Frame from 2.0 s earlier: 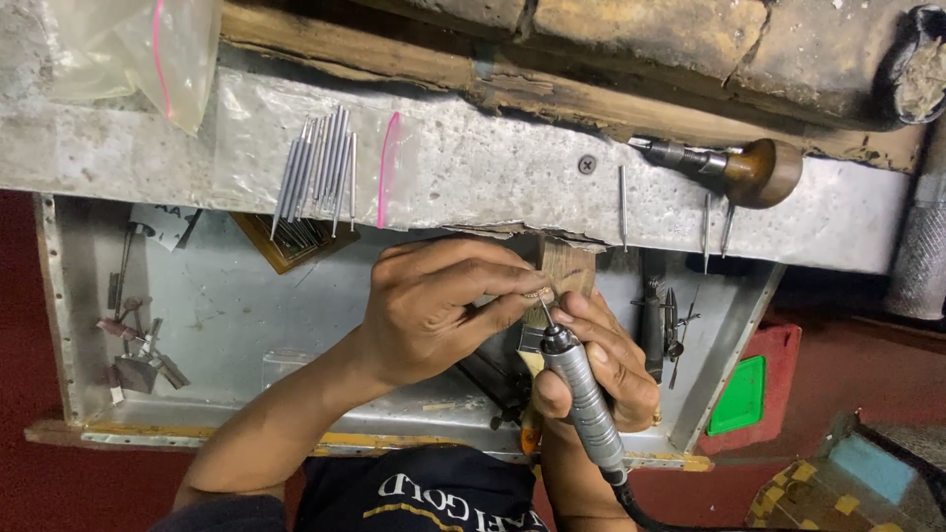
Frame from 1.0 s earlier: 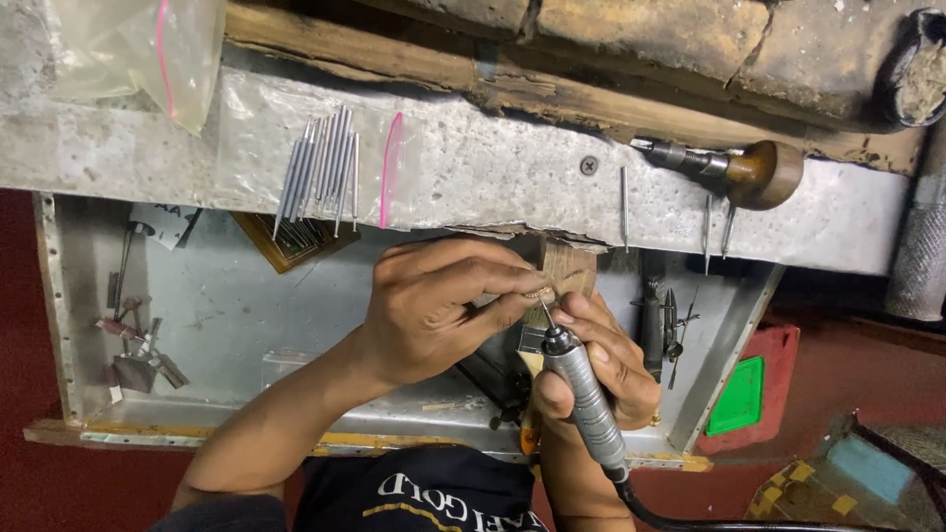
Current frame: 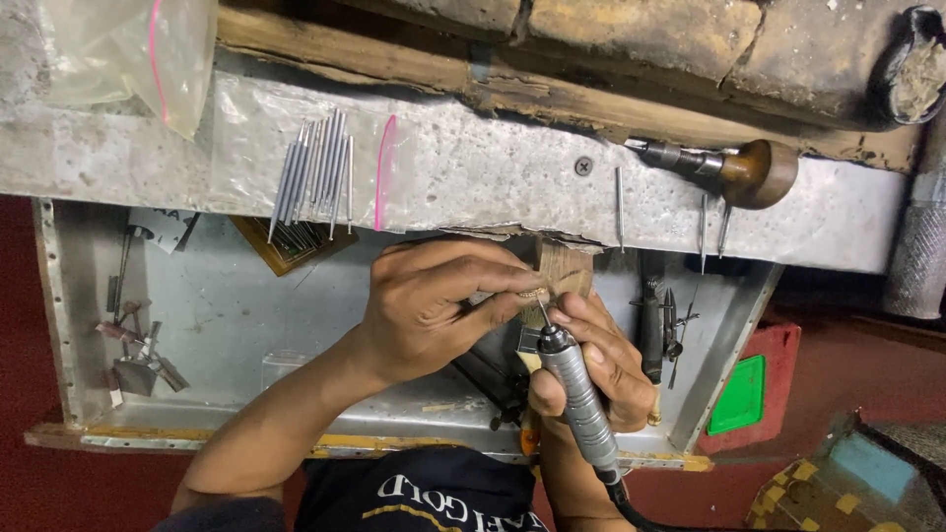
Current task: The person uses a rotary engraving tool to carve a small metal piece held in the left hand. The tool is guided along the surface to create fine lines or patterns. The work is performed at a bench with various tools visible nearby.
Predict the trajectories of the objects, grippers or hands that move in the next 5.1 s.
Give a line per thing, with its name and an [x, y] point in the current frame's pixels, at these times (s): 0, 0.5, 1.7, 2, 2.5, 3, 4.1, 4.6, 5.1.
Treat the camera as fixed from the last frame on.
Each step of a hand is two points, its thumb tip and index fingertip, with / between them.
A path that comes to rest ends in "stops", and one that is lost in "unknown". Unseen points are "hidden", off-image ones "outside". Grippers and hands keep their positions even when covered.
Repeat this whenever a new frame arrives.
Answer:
right hand: [539, 391]/[591, 360] [541, 389]/[591, 358] [545, 390]/[590, 356] [545, 393]/[590, 358] [546, 391]/[590, 354] [550, 391]/[593, 354] [544, 394]/[588, 357] [546, 396]/[589, 356] [565, 405]/[604, 364]

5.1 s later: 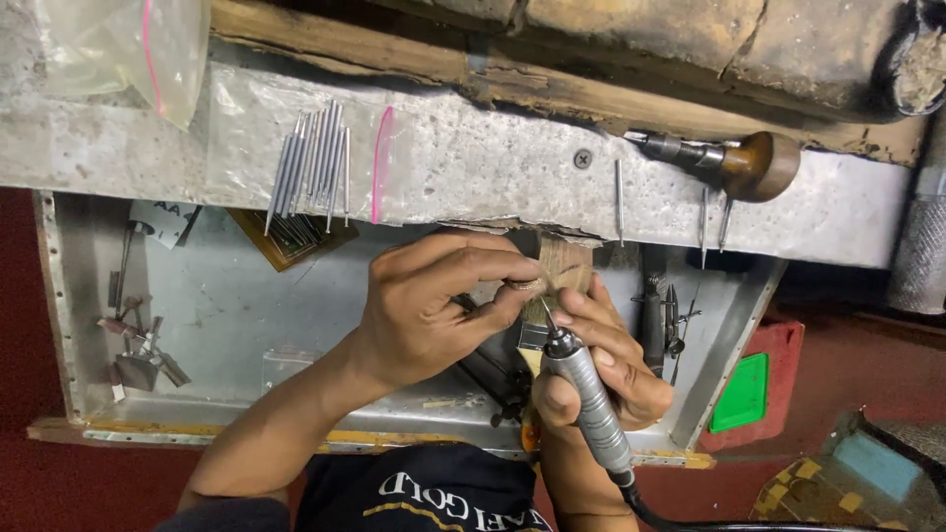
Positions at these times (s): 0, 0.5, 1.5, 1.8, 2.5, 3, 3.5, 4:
right hand: [565, 403]/[604, 363] [554, 389]/[589, 354] [540, 387]/[590, 358] stops

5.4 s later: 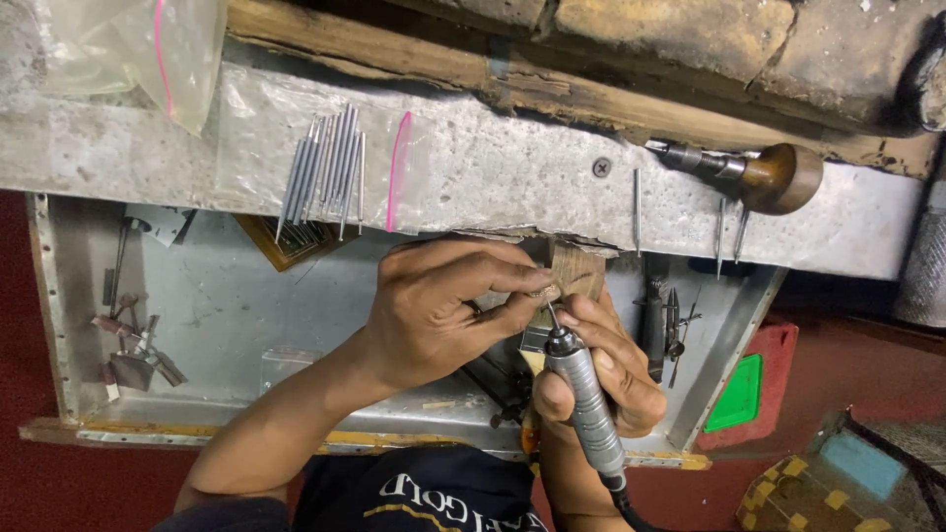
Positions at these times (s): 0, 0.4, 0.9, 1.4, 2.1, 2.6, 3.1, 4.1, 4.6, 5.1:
right hand: [551, 398]/[604, 362] [549, 392]/[603, 363] [568, 398]/[608, 363] [558, 399]/[606, 365] [555, 397]/[606, 366] [555, 400]/[609, 368] [558, 402]/[607, 360] [556, 397]/[605, 366] [557, 399]/[605, 366] [579, 401]/[622, 370]

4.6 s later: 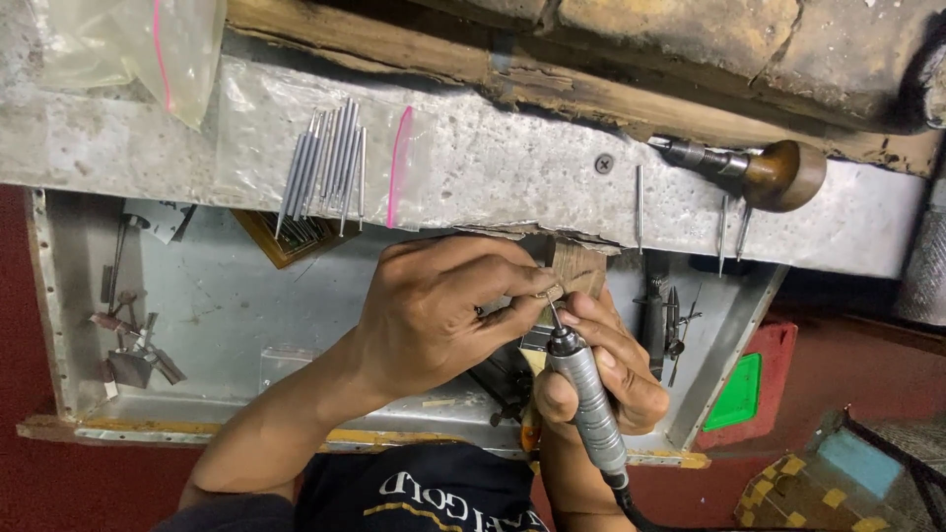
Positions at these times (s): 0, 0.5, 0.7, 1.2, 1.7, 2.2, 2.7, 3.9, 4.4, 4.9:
right hand: [558, 397]/[606, 364] [580, 399]/[623, 367] [578, 397]/[617, 364] [548, 398]/[585, 363] [542, 395]/[583, 360] [545, 400]/[585, 364] stops

